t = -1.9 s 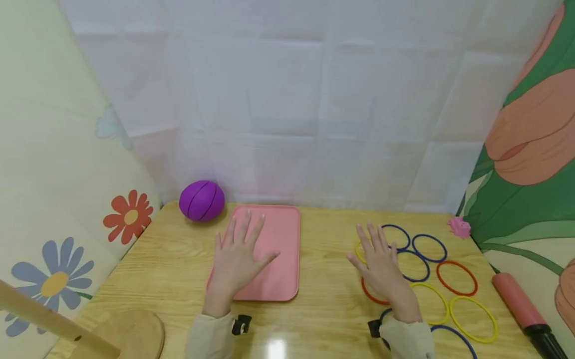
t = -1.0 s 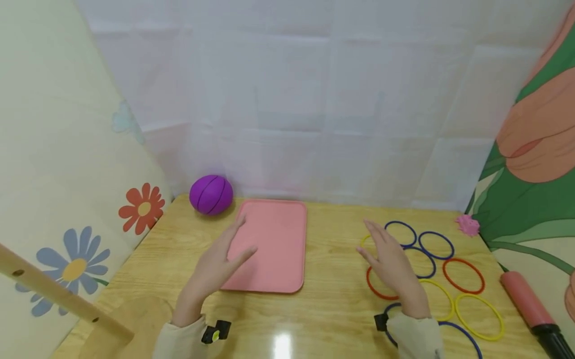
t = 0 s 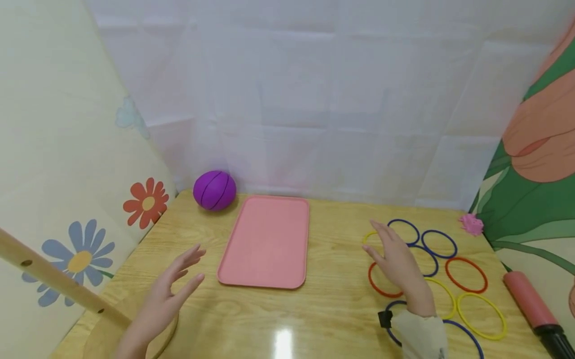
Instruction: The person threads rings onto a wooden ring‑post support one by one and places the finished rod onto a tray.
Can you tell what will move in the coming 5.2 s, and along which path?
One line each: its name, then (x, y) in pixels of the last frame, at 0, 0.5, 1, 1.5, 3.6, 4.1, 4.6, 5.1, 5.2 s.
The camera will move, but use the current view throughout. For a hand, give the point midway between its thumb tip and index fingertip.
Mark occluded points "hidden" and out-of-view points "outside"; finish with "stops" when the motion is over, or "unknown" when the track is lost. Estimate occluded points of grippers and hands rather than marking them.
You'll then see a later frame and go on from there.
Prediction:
red plastic ring: (388, 278) (388, 278) (388, 278) (388, 278) (386, 281) (384, 277) (383, 275) (378, 272) (378, 272)
left hand: (187, 256) (153, 279) (113, 304) (85, 310) (71, 350) (74, 349) (79, 344) (85, 344) (86, 345)

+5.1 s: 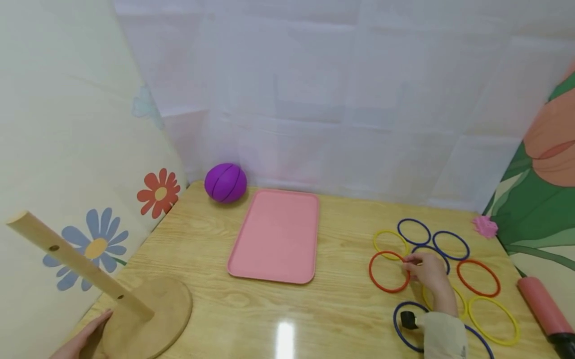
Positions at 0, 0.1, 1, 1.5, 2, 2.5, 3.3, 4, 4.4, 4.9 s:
wooden ring post with round base: (127, 299) (130, 299) (156, 293) (171, 292) (193, 290) (206, 291) (232, 291) (252, 291) (263, 292) (273, 292)
red plastic ring: (389, 271) (389, 271) (387, 267) (385, 267) (379, 258) (375, 254) (375, 253) (374, 247) (376, 237) (374, 232)
left hand: (100, 329) (102, 330) (130, 319) (145, 316) (165, 314) (176, 314) (199, 312) (215, 308) (224, 307) (233, 307)
right hand: (385, 262) (384, 261) (382, 258) (379, 258) (374, 251) (372, 247) (373, 245) (372, 238) (373, 232) (374, 228)

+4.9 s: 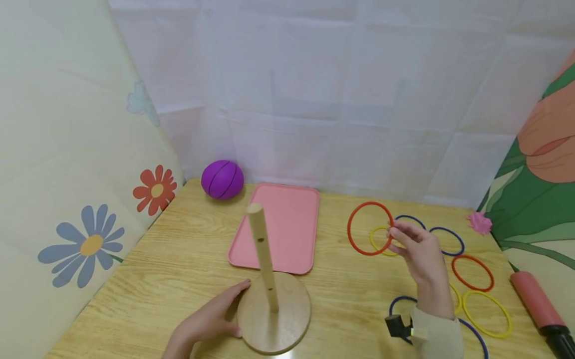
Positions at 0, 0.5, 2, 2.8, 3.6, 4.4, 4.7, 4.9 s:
wooden ring post with round base: (270, 288) (280, 288) (315, 290) (326, 289) (332, 285) (337, 282) stops
red plastic ring: (371, 228) (370, 227) (354, 229) (339, 244) (333, 275) (333, 290) stops
left hand: (230, 303) (238, 304) (267, 302) (275, 300) (281, 296) (285, 292) stops
right hand: (371, 224) (372, 224) (363, 223) (346, 236) (331, 262) (327, 275) stops

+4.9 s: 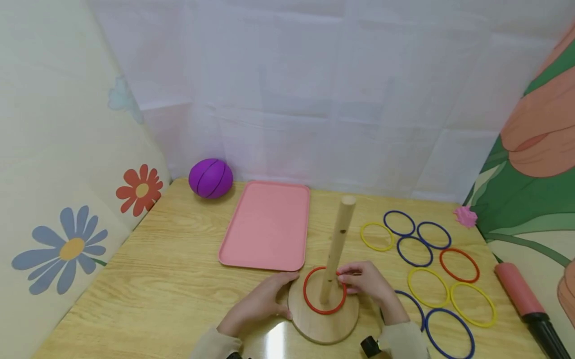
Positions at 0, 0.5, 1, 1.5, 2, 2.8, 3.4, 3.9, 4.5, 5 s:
pink rectangular tray: (268, 225) (268, 225) (268, 225) (268, 225) (268, 225) (268, 225) (264, 225) (260, 224) (249, 224) (249, 224)

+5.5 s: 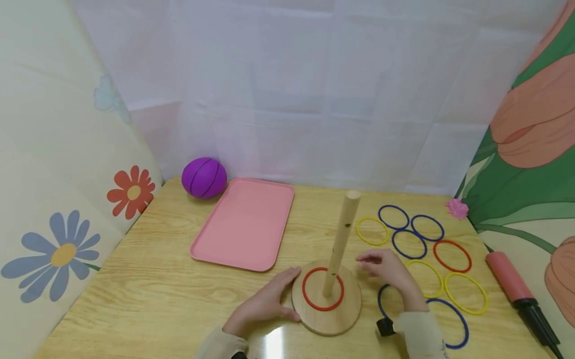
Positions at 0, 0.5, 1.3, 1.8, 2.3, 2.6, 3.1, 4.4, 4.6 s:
wooden ring post with round base: (332, 273) (332, 273) (332, 273) (333, 269) (335, 266) (336, 263) stops
red plastic ring: (323, 288) (323, 288) (323, 288) (325, 286) (326, 283) (328, 279) stops
blue plastic ring: (399, 306) (399, 305) (389, 302) (383, 287) (381, 265) (384, 250) (389, 222) (348, 221) (342, 228)
left hand: (282, 289) (284, 291) (286, 291) (286, 289) (288, 284) (289, 281) stops
right hand: (338, 261) (363, 282) (367, 281) (369, 267) (372, 247) (376, 232) (386, 211) (350, 216) (345, 223)

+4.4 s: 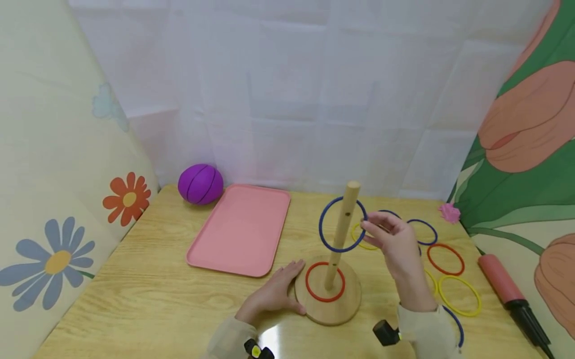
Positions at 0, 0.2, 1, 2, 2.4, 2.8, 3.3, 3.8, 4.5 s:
blue plastic ring: (343, 224) (338, 231) (327, 271) (327, 280) stops
right hand: (345, 220) (340, 227) (323, 259) (324, 267) (346, 266) (379, 273) (414, 290) (420, 300) (415, 304)

